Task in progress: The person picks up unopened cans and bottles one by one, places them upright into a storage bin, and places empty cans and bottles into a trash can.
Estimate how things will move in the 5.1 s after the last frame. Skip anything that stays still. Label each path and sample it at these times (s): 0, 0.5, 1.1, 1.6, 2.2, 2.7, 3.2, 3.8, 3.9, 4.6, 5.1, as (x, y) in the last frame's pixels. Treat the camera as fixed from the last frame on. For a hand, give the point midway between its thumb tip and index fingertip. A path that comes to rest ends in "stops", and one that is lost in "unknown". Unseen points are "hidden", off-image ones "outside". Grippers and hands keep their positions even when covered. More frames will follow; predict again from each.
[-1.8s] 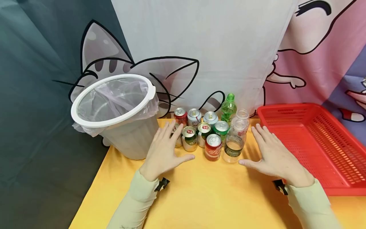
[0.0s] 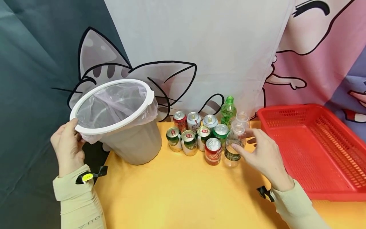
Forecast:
gray trash can with white rim and liner: (120, 122) (121, 125) (122, 129) stops
clear bottle with green label: (234, 148) (232, 148) (234, 145) (228, 116) (181, 87) (133, 98) (121, 109) hidden hidden hidden hidden
right hand: (239, 141) (235, 143) (235, 137) (234, 103) (192, 75) (140, 92) (116, 104) (121, 110) (125, 111) (194, 117) (235, 118)

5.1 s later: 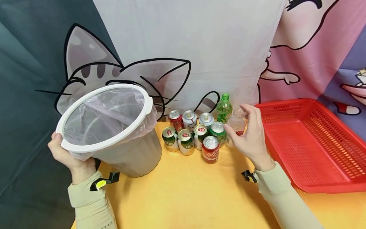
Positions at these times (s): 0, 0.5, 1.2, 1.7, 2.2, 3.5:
pale pink plastic bottle: (237, 125) (237, 125) (235, 127) (234, 128) (233, 129) (220, 113)
right hand: (233, 115) (240, 118) (239, 122) (239, 122) (240, 122) (234, 95)

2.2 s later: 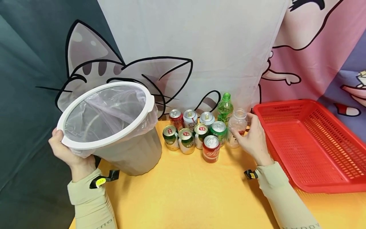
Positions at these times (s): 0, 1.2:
pale pink plastic bottle: (237, 128) (233, 107)
right hand: (240, 122) (236, 94)

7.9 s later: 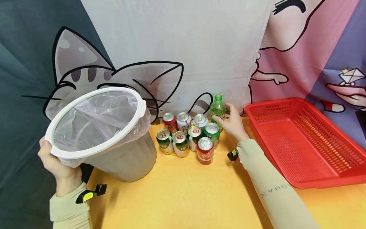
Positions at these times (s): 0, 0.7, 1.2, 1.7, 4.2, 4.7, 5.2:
green plastic bottle: (217, 111) (217, 111) (218, 111) (220, 109) (122, 98) (109, 114) (101, 120)
right hand: (219, 109) (218, 109) (218, 110) (220, 108) (127, 94) (108, 110) (99, 115)

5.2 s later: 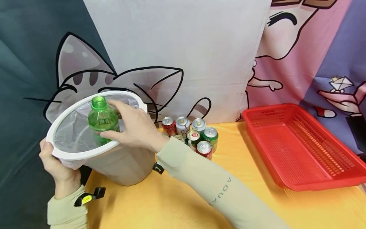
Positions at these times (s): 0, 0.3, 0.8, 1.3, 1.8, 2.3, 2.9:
right hand: (101, 117) (103, 118) (104, 121) (109, 122) (128, 118) (148, 125) (192, 130)

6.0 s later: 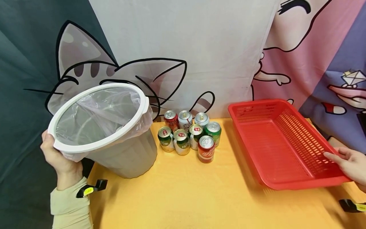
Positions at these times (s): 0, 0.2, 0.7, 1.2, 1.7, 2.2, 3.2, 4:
red plastic basket: hidden (276, 144) (268, 143) stops
left hand: (53, 130) (52, 129) (52, 129) (53, 130) (48, 129) (50, 132) (171, 142) (207, 146)

